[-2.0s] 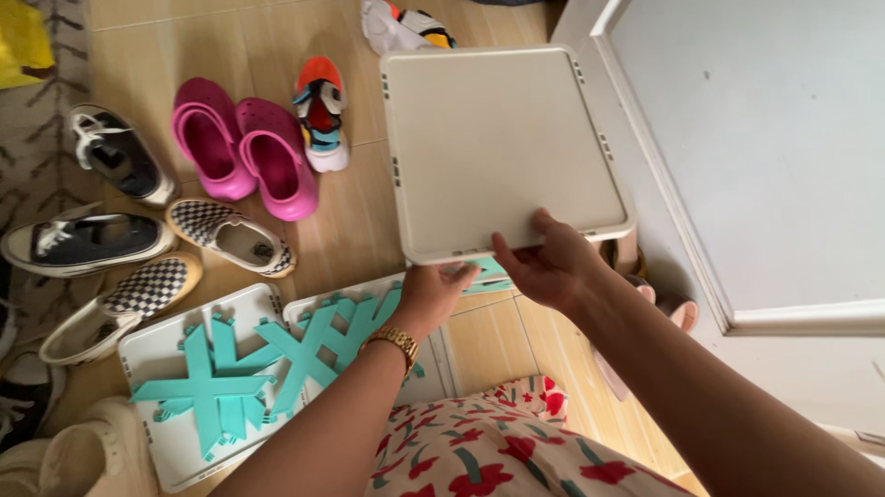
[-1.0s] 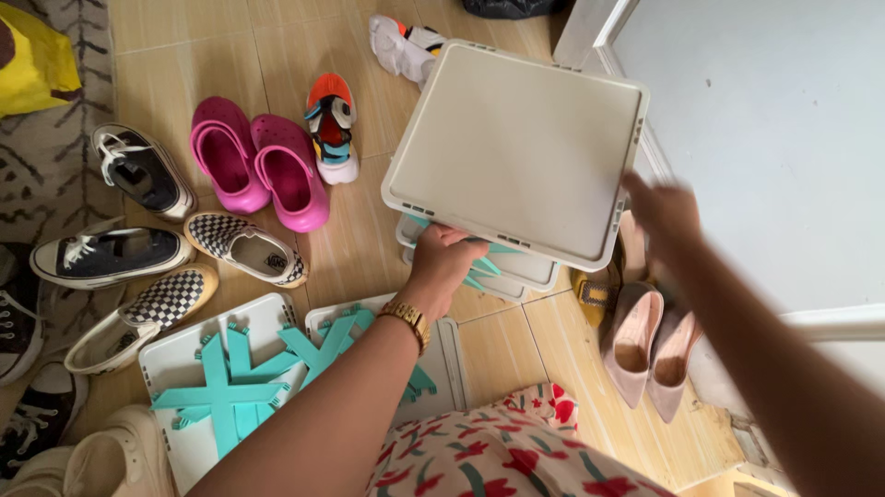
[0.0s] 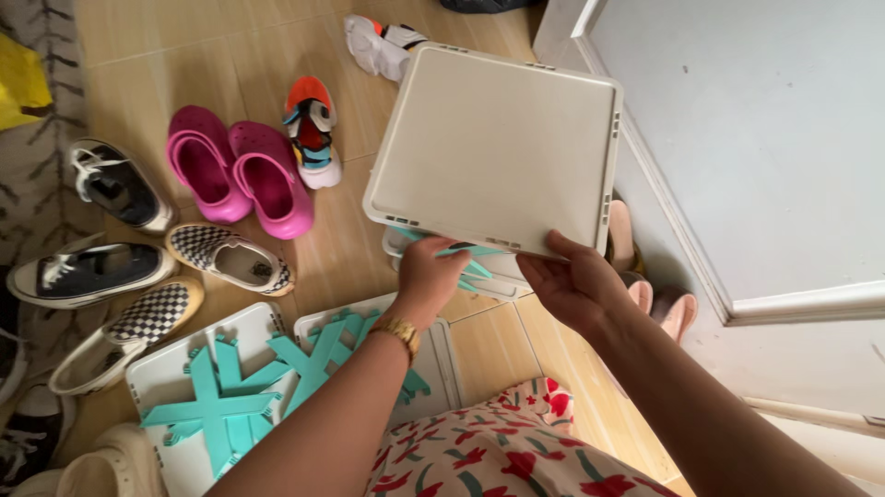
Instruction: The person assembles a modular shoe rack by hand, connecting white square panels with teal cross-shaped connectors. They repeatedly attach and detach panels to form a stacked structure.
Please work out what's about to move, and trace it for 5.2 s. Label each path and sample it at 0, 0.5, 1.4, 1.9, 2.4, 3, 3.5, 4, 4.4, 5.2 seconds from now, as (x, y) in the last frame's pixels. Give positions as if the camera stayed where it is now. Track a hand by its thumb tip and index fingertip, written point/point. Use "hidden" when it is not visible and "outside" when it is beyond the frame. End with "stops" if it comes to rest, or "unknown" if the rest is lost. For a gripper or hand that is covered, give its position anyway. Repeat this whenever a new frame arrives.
white square panel: (498, 149) (505, 149) (509, 141) (503, 158) (515, 160) (517, 164) (528, 164) (529, 162) (529, 166) (540, 151)
white and teal shoe rack: (470, 265) (450, 261) (469, 265) (477, 280) (473, 289) (470, 298) (466, 302) (459, 293) (459, 293) (448, 276)
left hand: (462, 255)/(458, 244) (398, 187)/(396, 196) (482, 265)/(469, 257) (484, 269)/(475, 267) (487, 276)/(475, 268) (481, 279)/(475, 265) (485, 281)/(478, 269) (408, 181)/(418, 197) (439, 236)/(444, 247) (426, 216)/(437, 216)
right hand: (557, 233)/(536, 236) (531, 238)/(519, 239) (551, 200)/(512, 222) (528, 221)/(500, 240) (535, 228)/(505, 247) (549, 221)/(507, 240) (560, 225)/(517, 241) (589, 194)/(562, 228) (592, 158)/(628, 166) (507, 227)/(468, 239)

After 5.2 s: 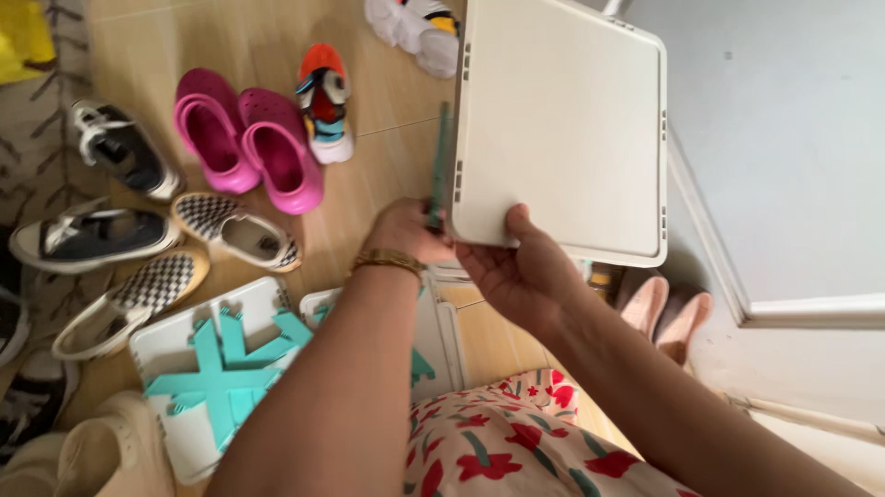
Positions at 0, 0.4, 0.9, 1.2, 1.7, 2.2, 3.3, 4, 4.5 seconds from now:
white square panel: (560, 127) (546, 133) (524, 103) (485, 125) (482, 135) (472, 133) (476, 124) (519, 133) (478, 116)
white and teal shoe rack: (463, 255) (528, 238) (528, 238) (528, 238) (528, 238) (415, 258) (403, 229) (434, 224) (434, 204)
left hand: (435, 194)/(445, 194) (390, 174)/(455, 211) (416, 138)/(415, 133) (367, 114)/(357, 122) (495, 303)/(473, 277) (522, 260)/(519, 267) (474, 200)/(470, 201) (477, 175)/(440, 162) (408, 174)/(404, 174)
right hand: (520, 207)/(479, 218) (493, 233)/(474, 239) (632, 185)/(612, 193) (547, 190)/(539, 206) (566, 168)/(540, 186) (563, 169)/(537, 180) (525, 219)/(531, 229) (545, 224)/(527, 245) (592, 175)/(569, 171)

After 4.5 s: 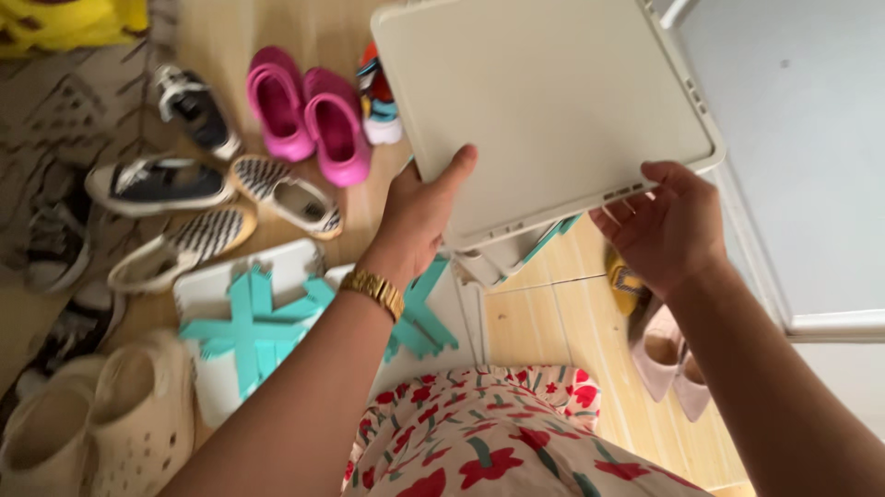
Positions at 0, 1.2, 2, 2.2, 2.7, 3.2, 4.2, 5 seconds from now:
white square panel: (542, 108) (360, 277) (372, 302) (376, 297) (382, 292) (362, 277) (350, 238) (407, 310)
stack of white panels: (422, 331) (422, 331) (422, 331) (422, 331) (422, 331) (396, 359) (395, 307) (427, 397)
pile of teal cross connectors: (412, 320) (412, 320) hidden hidden hidden hidden (256, 285) (299, 341)
left hand: (469, 155)/(462, 159) (243, 315)/(286, 297) (291, 342)/(298, 348) (306, 338)/(308, 330) (330, 371)/(325, 381) (332, 338)/(319, 352) (318, 309)/(329, 305) (345, 362)/(359, 360)
right hand: (648, 175)/(625, 170) (558, 274)/(542, 262) (481, 318)/(475, 316) (471, 318)/(466, 319) (462, 332)/(477, 333) (450, 307)/(461, 309) (433, 236)/(433, 220) (492, 333)/(493, 321)

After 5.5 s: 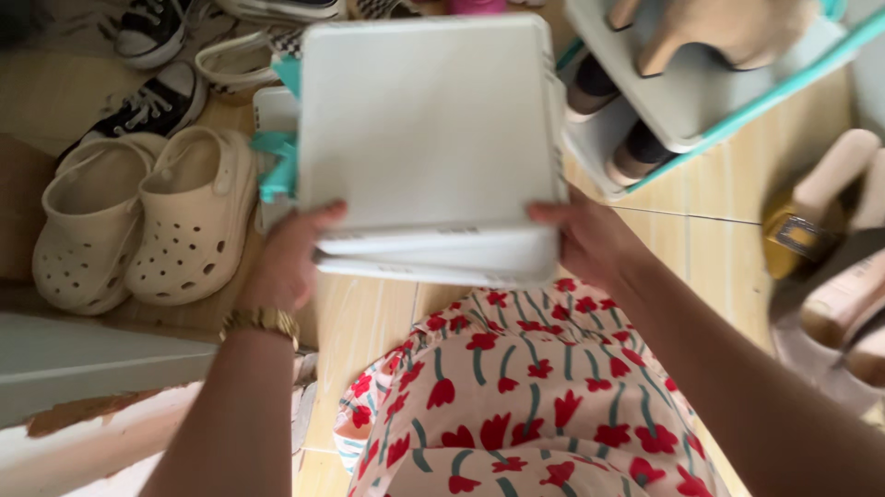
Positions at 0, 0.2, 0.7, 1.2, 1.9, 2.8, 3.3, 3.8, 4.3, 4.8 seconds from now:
white square panel: (429, 124) (332, 72) (300, 76) (553, 74) stops
stack of white panels: (440, 257) (364, 221) (340, 240) (303, 277) stops
pile of teal cross connectors: (283, 117) (201, 94) (184, 91) (325, 124) stops
white and teal shoe rack: (691, 97) (691, 97) (691, 97) (633, 73) outside stops
beige heeled ankle boot: (629, 11) (629, 11) (629, 11) (629, 11) (813, 26) hidden outside outside outside outside
beige heeled ankle boot: (726, 30) (726, 30) (726, 30) (726, 30) (699, 132) hidden outside (780, 262) (780, 262) (753, 281)
left hand: (341, 203)/(340, 205) (251, 171)/(249, 188) (249, 178)/(216, 179) (464, 93)/(448, 125) (705, 88)/(719, 52) outside outside (734, 113)/(739, 113) (688, 155)/(687, 153) (711, 165)/(711, 165)
right hand: (531, 210)/(537, 175) (441, 156)/(434, 143) (407, 186)/(411, 160) (567, 118)/(559, 154) (808, 105)/(797, 86) outside outside outside (650, 308)/(657, 280) (609, 366)/(627, 323)

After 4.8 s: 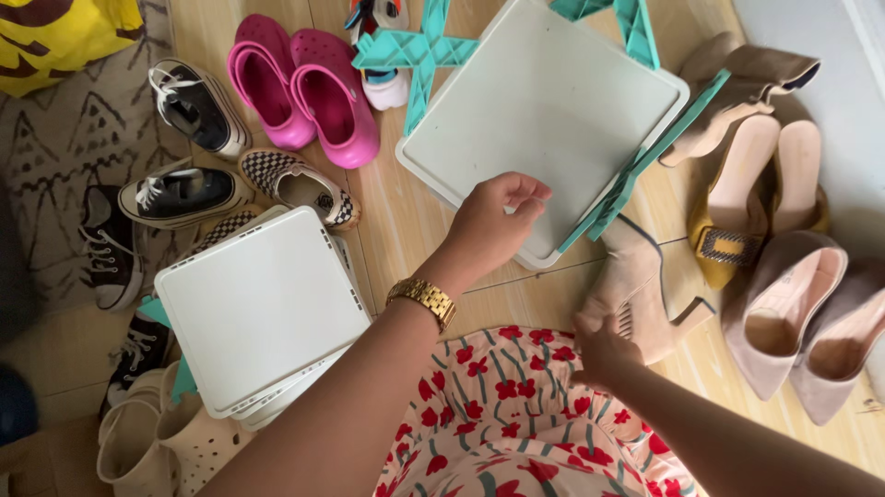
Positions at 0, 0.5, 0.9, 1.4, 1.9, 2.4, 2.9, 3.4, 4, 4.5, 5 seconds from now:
white and teal shoe rack: (542, 121) (542, 121) (542, 121) (542, 121) (542, 121) (542, 121) (503, 153) (529, 202) (539, 221) (545, 210) (542, 203)
beige heeled ankle boot: (633, 293) (625, 293) (674, 254) (846, 160) (756, 179) (767, 142) stops
teal cross connector: (426, 50) (426, 50) (426, 50) (426, 50) (426, 50) (453, 78) (460, 67) (477, 177) (511, 210) (512, 217) (517, 229)
left hand: (539, 205)/(545, 198) (547, 195)/(554, 192) (562, 170)/(571, 178) (590, 162)/(591, 173) (608, 176)/(605, 171) (406, 95)/(406, 56) (415, 81)/(395, 47) (472, 232)/(450, 229) (462, 244)/(471, 239) (478, 240)/(484, 243) (480, 249)/(488, 259)
right hand: (572, 372)/(579, 318) (591, 383)/(559, 338) (679, 291)/(673, 274) outside (789, 195)/(805, 149) (592, 186)/(615, 190) (619, 213)/(609, 209) (720, 220)/(701, 188) (470, 223)/(464, 225) (445, 239)/(442, 251) (444, 242)/(459, 242)

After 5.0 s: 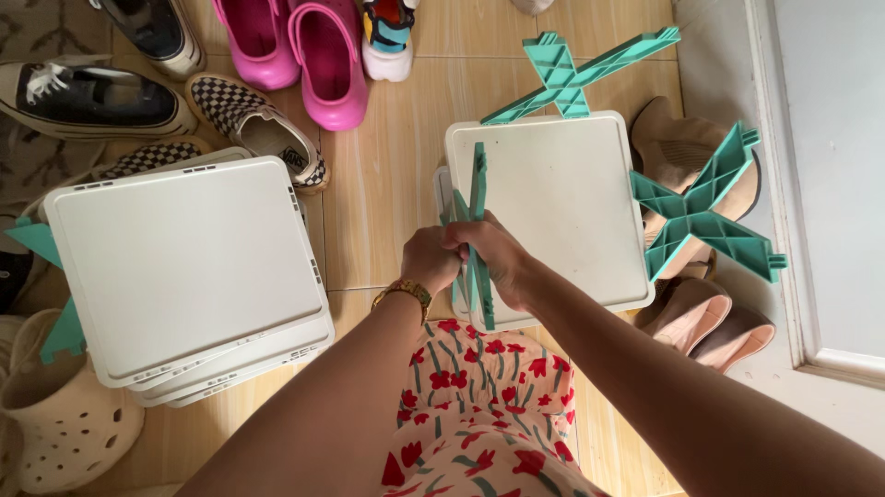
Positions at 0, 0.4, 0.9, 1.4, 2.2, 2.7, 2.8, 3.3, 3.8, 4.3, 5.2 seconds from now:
white and teal shoe rack: (548, 218) (548, 211) (550, 213) (554, 226) (554, 226) (554, 226) (554, 226) (554, 226) (565, 231) (573, 220) (454, 199)
teal cross connector: (477, 235) (482, 238) (483, 243) (510, 178) (224, 220) (188, 247) (195, 248) (244, 245) stops
left hand: (456, 248)/(464, 259) (464, 251)/(460, 236) (465, 263)/(467, 255) (441, 204)/(458, 221) (150, 287)/(154, 266) (48, 337)/(22, 315) (37, 346)/outside (232, 231)/(223, 196) (496, 191)/(517, 159) (538, 282)/(551, 254) (464, 317)/(487, 264)
right hand: (447, 236)/(456, 239) (468, 253)/(462, 236) (457, 242)/(445, 247) (507, 161)/(486, 165) (343, 281)/(341, 269) (294, 330)/(294, 300) (291, 327)/(289, 292) (466, 282)/(455, 267) (707, 267)/(696, 263) (684, 227)/(676, 253) (552, 214)/(527, 226)

